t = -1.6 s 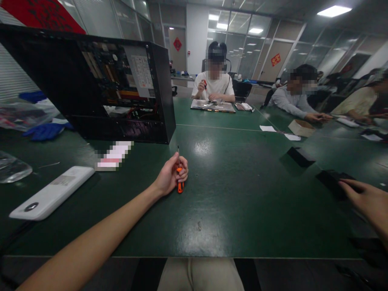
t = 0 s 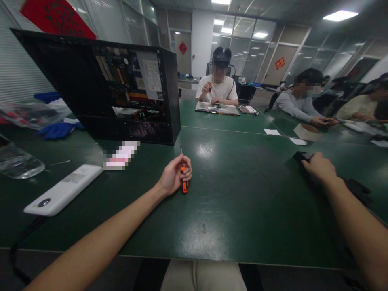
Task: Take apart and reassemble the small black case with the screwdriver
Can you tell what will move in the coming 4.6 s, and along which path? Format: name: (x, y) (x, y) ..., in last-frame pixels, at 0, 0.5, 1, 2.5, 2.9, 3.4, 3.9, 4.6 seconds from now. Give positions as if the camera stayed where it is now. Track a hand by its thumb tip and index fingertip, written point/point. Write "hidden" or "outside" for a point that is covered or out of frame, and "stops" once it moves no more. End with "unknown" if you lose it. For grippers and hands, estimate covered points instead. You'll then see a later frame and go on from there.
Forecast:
orange and black screwdriver: (184, 174) (187, 176) (187, 172) (236, 167) (235, 168) (227, 162) (218, 162) (222, 165)
small black case with green circuit board: (302, 159) (260, 153) (215, 179) (217, 185) stops
flat black case lid: (303, 155) (261, 148) (215, 174) (217, 179) stops
left hand: (186, 154)/(188, 166) (189, 155)/(192, 167) (183, 152)/(189, 159) (215, 187)/(219, 176) stops
right hand: (298, 157)/(306, 158) (262, 158)/(266, 153) (218, 185)/(219, 181) (237, 168)/(236, 159) (237, 167)/(236, 160) (225, 161)/(224, 154) (210, 167)/(210, 165) (216, 170)/(212, 168)

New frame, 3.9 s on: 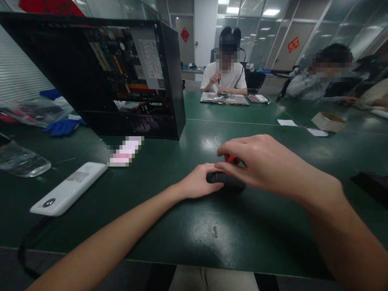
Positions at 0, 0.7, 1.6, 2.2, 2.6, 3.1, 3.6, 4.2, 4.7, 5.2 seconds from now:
orange and black screwdriver: (232, 160) (236, 163) (236, 162) (236, 167) (237, 164) (242, 160) (255, 153) stops
left hand: (223, 186)/(228, 176) (223, 186)/(228, 174) (223, 185)/(228, 174) (223, 185)/(227, 175) (223, 185)/(228, 175) (223, 185)/(228, 174) (223, 186)/(229, 174) (233, 187)/(234, 175) (238, 189)/(238, 176) (236, 190)/(237, 176)
right hand: (222, 167)/(221, 163) (229, 170)/(224, 167) (231, 169)/(228, 169) (231, 175)/(227, 172) (231, 174)/(228, 171) (232, 168)/(239, 164) (259, 155)/(253, 151) (257, 156)/(254, 153) (255, 155)/(252, 151) (253, 153)/(253, 148)

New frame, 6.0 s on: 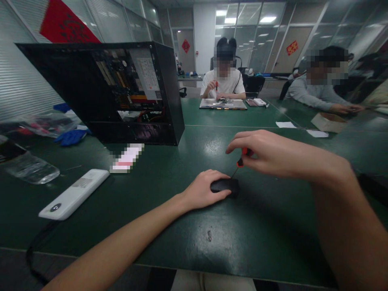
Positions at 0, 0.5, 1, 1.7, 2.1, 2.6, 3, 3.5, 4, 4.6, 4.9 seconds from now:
orange and black screwdriver: (242, 160) (237, 162) (242, 157) (245, 158) (235, 173) (238, 163) (236, 162) (240, 159) (257, 158) (268, 173) (268, 172)
right hand: (244, 158)/(229, 158) (238, 163)/(229, 164) (234, 161)/(237, 161) (235, 163)/(233, 161) (217, 149)/(227, 151) (235, 164)/(232, 164) (235, 166)/(230, 165) (233, 164)/(233, 159) (254, 151)/(255, 149) (269, 157)/(275, 166) (270, 158)/(276, 165)

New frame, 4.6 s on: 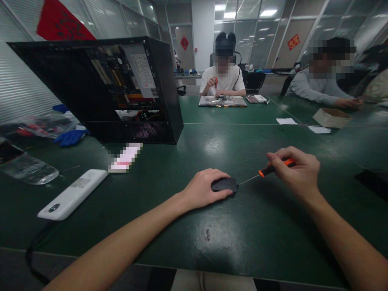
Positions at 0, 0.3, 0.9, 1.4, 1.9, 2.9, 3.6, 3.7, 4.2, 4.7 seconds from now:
orange and black screwdriver: (267, 171) (268, 170) (267, 176) (259, 186) (258, 187) (266, 173) (239, 182) (240, 183) (240, 168) (239, 164)
small black case with green circuit board: (223, 188) (223, 188) (222, 188) (222, 188) (220, 188) (220, 188) (217, 189) stops
flat black case lid: (223, 184) (223, 184) (222, 184) (222, 184) (220, 183) (220, 182) (217, 182) (217, 182) (219, 173) (221, 172)
left hand: (232, 193)/(232, 180) (232, 194)/(232, 180) (231, 194)/(230, 180) (231, 195)/(230, 180) (223, 193)/(224, 178) (220, 191)/(221, 177) (217, 191)/(219, 176) (215, 190)/(217, 176) (213, 170)/(216, 173) (213, 171)/(214, 170)
right hand: (268, 155)/(274, 164) (270, 155)/(275, 163) (266, 177)/(270, 172) (258, 190)/(267, 190) (255, 191)/(264, 193) (263, 179)/(271, 184) (233, 191)/(231, 179) (233, 191)/(231, 179) (233, 172)/(237, 179) (233, 167)/(237, 174)

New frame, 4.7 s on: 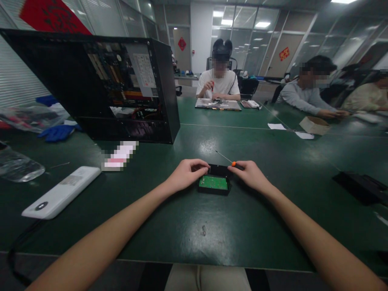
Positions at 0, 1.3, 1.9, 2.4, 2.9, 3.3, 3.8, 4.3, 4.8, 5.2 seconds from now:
orange and black screwdriver: (233, 164) (214, 178) (193, 165) (194, 152) (200, 155) (200, 155) (198, 153) (199, 154) stops
small black case with green circuit board: (213, 184) (213, 184) (215, 185) (252, 159) (285, 159) (315, 159) stops
flat black case lid: (218, 171) hidden (212, 171) (212, 171) (212, 171) (212, 171) (208, 172) (208, 167) (208, 166) (215, 159)
left hand: (209, 170)/(211, 169) (211, 174)/(217, 174) (193, 152)/(198, 162) (196, 151)/(197, 164) (202, 157)/(201, 170) (202, 157)/(200, 170) (200, 155)/(199, 168) (200, 156)/(200, 170) stops
right hand: (229, 167)/(231, 173) (216, 183)/(213, 178) (211, 201)/(210, 176) (253, 166)/(253, 151) unknown

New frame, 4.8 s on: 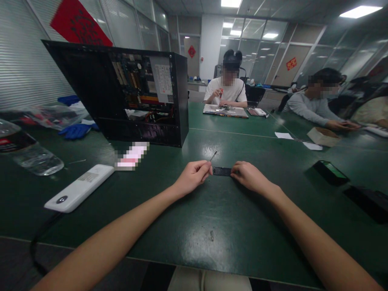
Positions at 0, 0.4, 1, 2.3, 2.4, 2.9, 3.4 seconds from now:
orange and black screwdriver: (211, 160) (211, 161) (203, 165) (203, 166) stops
flat black case lid: (223, 171) (231, 166) (221, 167) (325, 165) stops
right hand: (231, 174)/(231, 176) (238, 158)/(236, 163) (229, 167)/(229, 162) (325, 166)/(333, 169) (325, 165)/(333, 168) (326, 166)/(334, 168) (326, 167)/(328, 165)

